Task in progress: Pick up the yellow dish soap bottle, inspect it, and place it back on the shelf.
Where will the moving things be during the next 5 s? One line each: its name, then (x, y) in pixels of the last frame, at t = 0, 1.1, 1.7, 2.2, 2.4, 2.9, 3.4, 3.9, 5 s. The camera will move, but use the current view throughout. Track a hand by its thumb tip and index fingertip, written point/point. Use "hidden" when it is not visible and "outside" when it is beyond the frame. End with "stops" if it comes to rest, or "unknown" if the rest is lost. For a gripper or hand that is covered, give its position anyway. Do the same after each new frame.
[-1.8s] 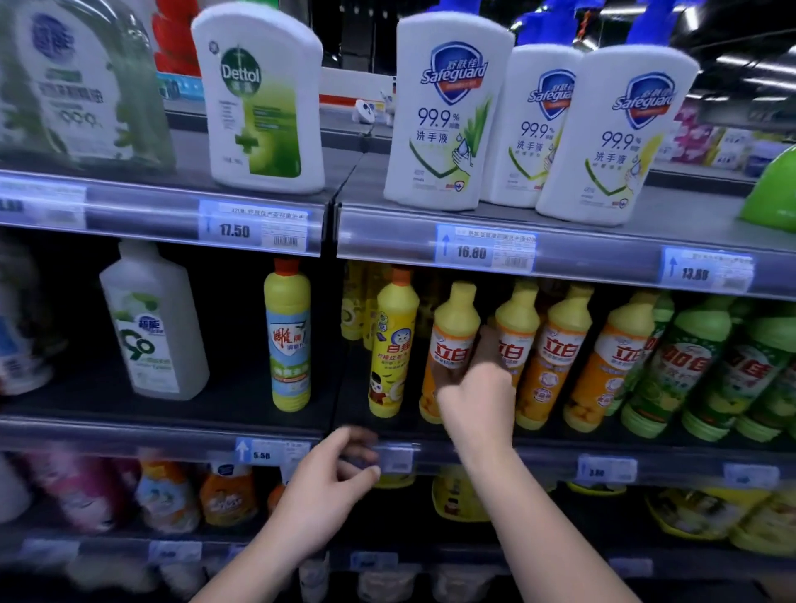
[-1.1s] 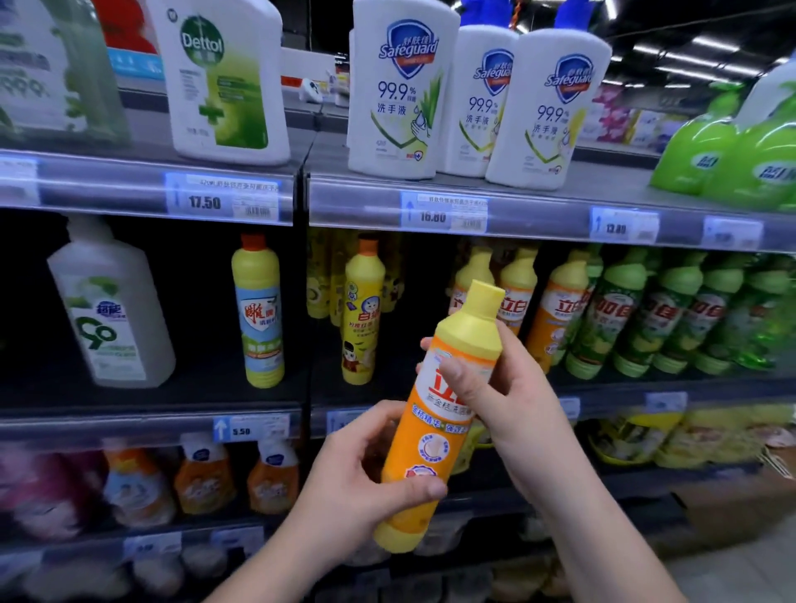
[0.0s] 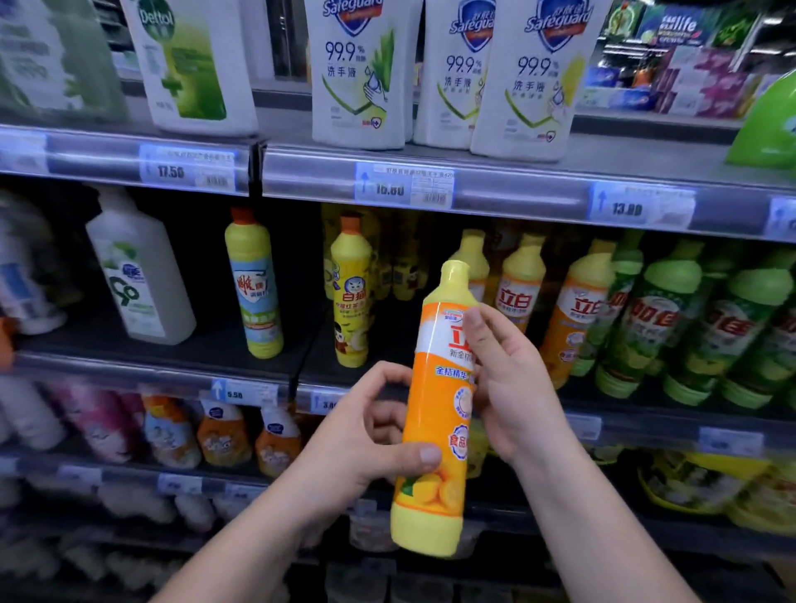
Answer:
yellow dish soap bottle with orange label: (439, 410) (403, 333) (404, 304) (392, 281) stops
yellow dish soap bottle with orange cap and cartoon label: (351, 291) (351, 291) (351, 291) (351, 291) (350, 281) (336, 288) (294, 343) (304, 340) (338, 388)
left hand: (445, 456)/(425, 386) (395, 381)/(397, 331) (326, 363)/(324, 334) (307, 380)/(313, 356) (297, 391)/(304, 366) (280, 377)/(280, 344) (301, 404)/(322, 370) (327, 393)/(331, 333) (398, 443)/(347, 394)
right hand: (466, 308)/(444, 306) (383, 348)/(401, 294) (394, 306)/(418, 281) (366, 314)/(390, 290) (315, 314)/(362, 299) (322, 316)/(358, 298) (298, 323)/(317, 292) (301, 371)/(311, 291) (386, 333)/(372, 309)

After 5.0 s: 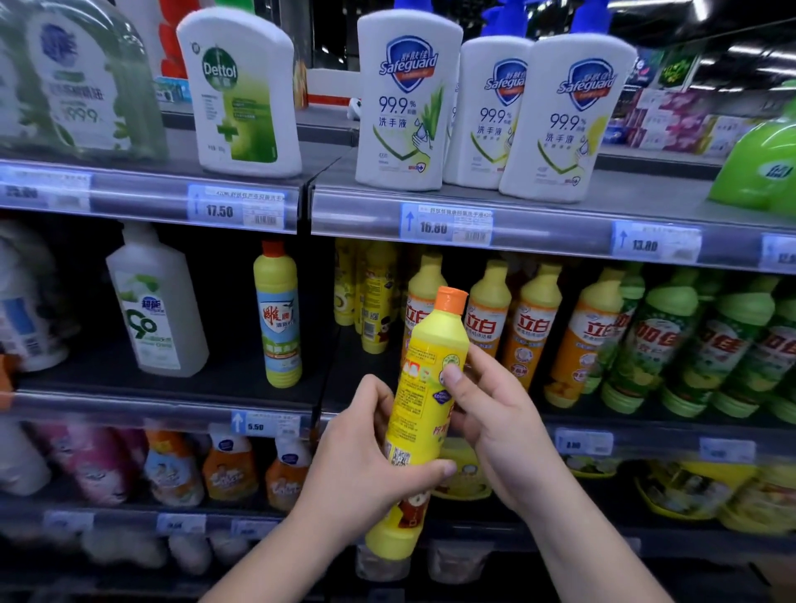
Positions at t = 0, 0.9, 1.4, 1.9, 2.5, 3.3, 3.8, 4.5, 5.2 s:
yellow dish soap bottle with orange cap and cartoon label: (420, 423) (356, 349) (362, 321) (362, 312) stops
yellow dish soap bottle with blue label and red cap: (279, 315) (279, 315) (279, 315) (279, 315) (289, 316) (223, 377) (271, 353) (220, 398) (268, 343)
left hand: (456, 471)/(398, 424) (363, 389)/(360, 356) (315, 385)/(315, 364) (274, 391)/(277, 380) (207, 395)/(209, 382) (233, 445)/(245, 379) (272, 444)/(256, 373) (247, 433)/(251, 376) (267, 381)/(265, 337)
right hand: (442, 364)/(424, 341) (351, 343)/(365, 317) (350, 314)/(382, 282) (355, 314)/(386, 289) (262, 324)/(296, 304) (169, 380)/(202, 307) (234, 329)/(276, 281) (194, 429)/(205, 335) (257, 331)/(291, 291)

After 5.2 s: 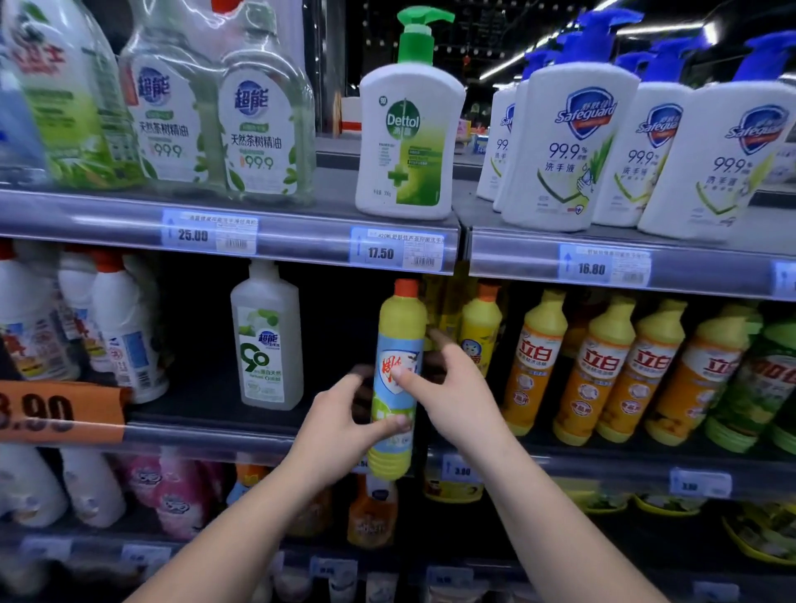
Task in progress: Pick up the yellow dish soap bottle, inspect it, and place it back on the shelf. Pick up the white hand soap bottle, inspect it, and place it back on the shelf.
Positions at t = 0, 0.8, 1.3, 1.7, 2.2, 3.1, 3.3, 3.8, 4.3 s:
yellow dish soap bottle with blue label and red cap: (397, 379) (412, 358) stops
translucent white pump soap bottle with green label: (267, 338) (267, 338) (267, 338) (267, 337) (172, 391) (176, 453) (173, 450) (183, 430) (220, 412)
left hand: (409, 420)/(392, 373) (392, 411)/(379, 378) (237, 396)/(223, 372) (209, 399)/(207, 373) (176, 449)/(184, 380) (118, 448)/(174, 449) (123, 459)/(186, 441) (153, 457)/(203, 407) (193, 459)/(210, 385)
right hand: (393, 369)/(416, 327) (427, 373)/(438, 359) (282, 387)/(314, 333) (253, 349)/(279, 309) (112, 422)/(170, 349) (198, 384)/(207, 390) (212, 368)/(210, 387) (163, 410)/(208, 366) (175, 444)/(220, 361)

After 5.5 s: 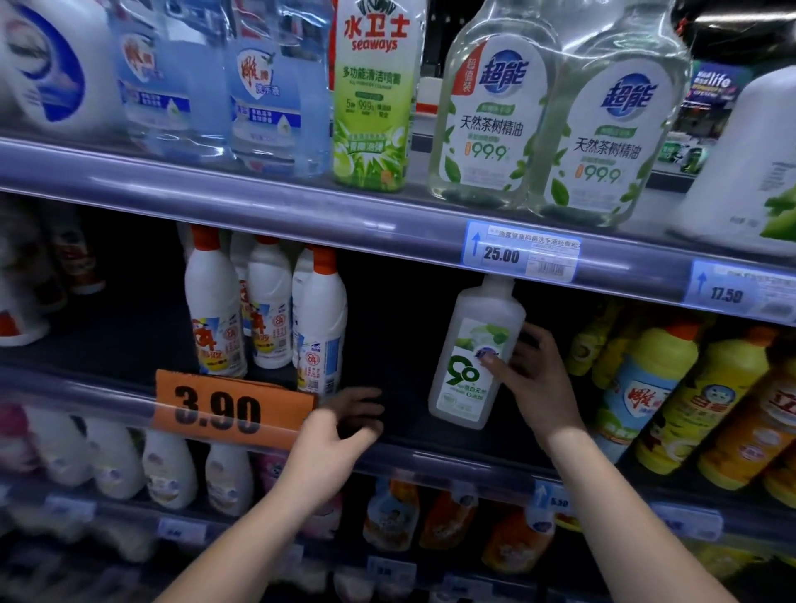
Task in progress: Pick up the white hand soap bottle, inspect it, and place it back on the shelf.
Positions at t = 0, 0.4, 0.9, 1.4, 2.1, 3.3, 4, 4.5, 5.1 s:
white disinfectant bottle with orange cap and colorful label: (320, 326) (320, 326) (343, 341) (395, 511) (176, 514) outside outside outside (187, 370)
left hand: (370, 427)/(379, 395) (305, 439)/(309, 414) (280, 431)/(284, 401) (420, 542)/(409, 456) (199, 576)/(267, 458) outside/(89, 416) outside/(77, 425) (22, 428)/(156, 376) (166, 421)/(191, 398)
right hand: (482, 359)/(507, 332) (314, 365)/(359, 324) (320, 356)/(358, 319) (398, 508)/(410, 418) (151, 493)/(246, 374) outside outside/(65, 280) (36, 389)/(103, 313) (250, 386)/(271, 324)

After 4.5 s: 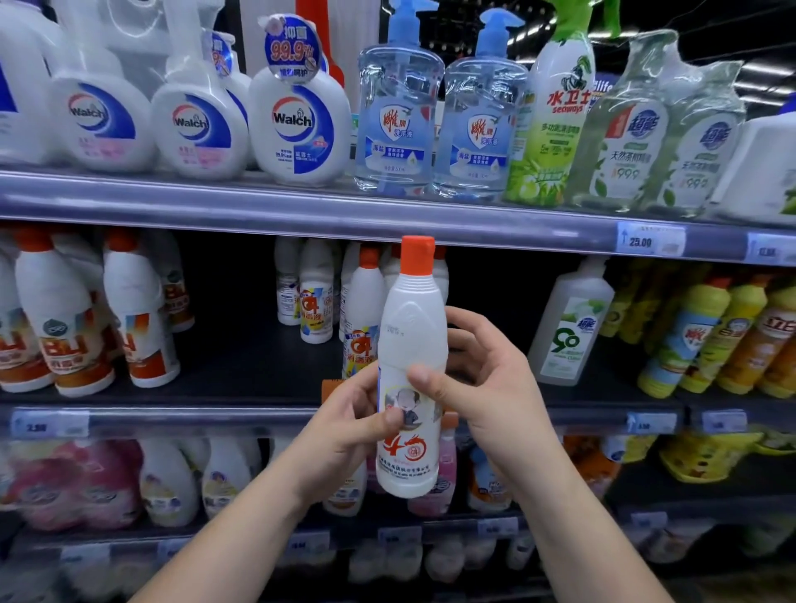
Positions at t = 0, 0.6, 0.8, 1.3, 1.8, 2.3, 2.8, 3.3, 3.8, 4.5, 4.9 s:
white disinfectant bottle with orange cap and colorful label: (410, 369) (495, 347) (490, 321) (443, 315) (445, 308) stops
white disinfectant bottle with orange cap and colorful label: (363, 315) (363, 315) (363, 315) (363, 315) (363, 318) (367, 357) (292, 412) (324, 421) (346, 391) (338, 385) (348, 371)
left hand: (416, 402)/(425, 364) (418, 402)/(428, 383) (387, 409)/(399, 398) (348, 380)/(354, 367) (379, 348)/(360, 315) (378, 411)/(372, 344) (302, 456)/(327, 413) (311, 448)/(346, 422) (366, 441)/(325, 398) (350, 449)/(294, 407) (311, 418)/(334, 387)
right hand: (408, 374)/(430, 315) (480, 363)/(501, 312) (474, 336)/(497, 297) (434, 327)/(452, 289) (465, 345)/(485, 319) (358, 375)/(371, 314) (283, 368)/(302, 318) (328, 369)/(336, 325) (345, 365)/(347, 337) (352, 341)/(336, 338) (348, 342)/(345, 316)

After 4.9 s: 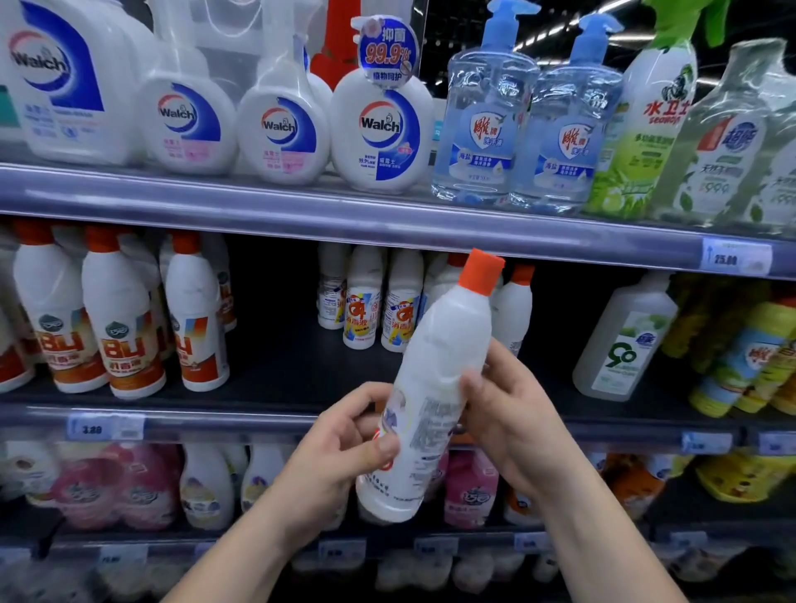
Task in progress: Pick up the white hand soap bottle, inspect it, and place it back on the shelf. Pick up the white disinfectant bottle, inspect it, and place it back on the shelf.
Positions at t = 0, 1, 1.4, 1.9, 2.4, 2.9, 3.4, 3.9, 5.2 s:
white disinfectant bottle with orange cap and colorful label: (429, 387) (422, 404) (411, 392) (386, 325) (417, 323) (433, 324) (423, 331) stops
white 84 disinfectant bottle with red-orange label: (195, 312) (195, 312) (195, 312) (195, 312) (195, 312) (195, 312) (195, 312) (202, 318) (97, 424)
left hand: (402, 438)/(411, 402) (429, 467)/(405, 405) (433, 444)/(399, 399) (392, 359)/(375, 316) (423, 361)/(405, 319) (420, 371)/(405, 340) (179, 417)/(181, 397) (149, 375)/(146, 363) (126, 465)/(144, 400)
right hand: (456, 362)/(433, 331) (450, 350)/(422, 350) (394, 380)/(404, 361) (434, 321)/(429, 311) (478, 355)/(481, 336) (459, 364)/(458, 361) (240, 381)/(250, 357) (177, 324)/(199, 288) outside/(4, 372)

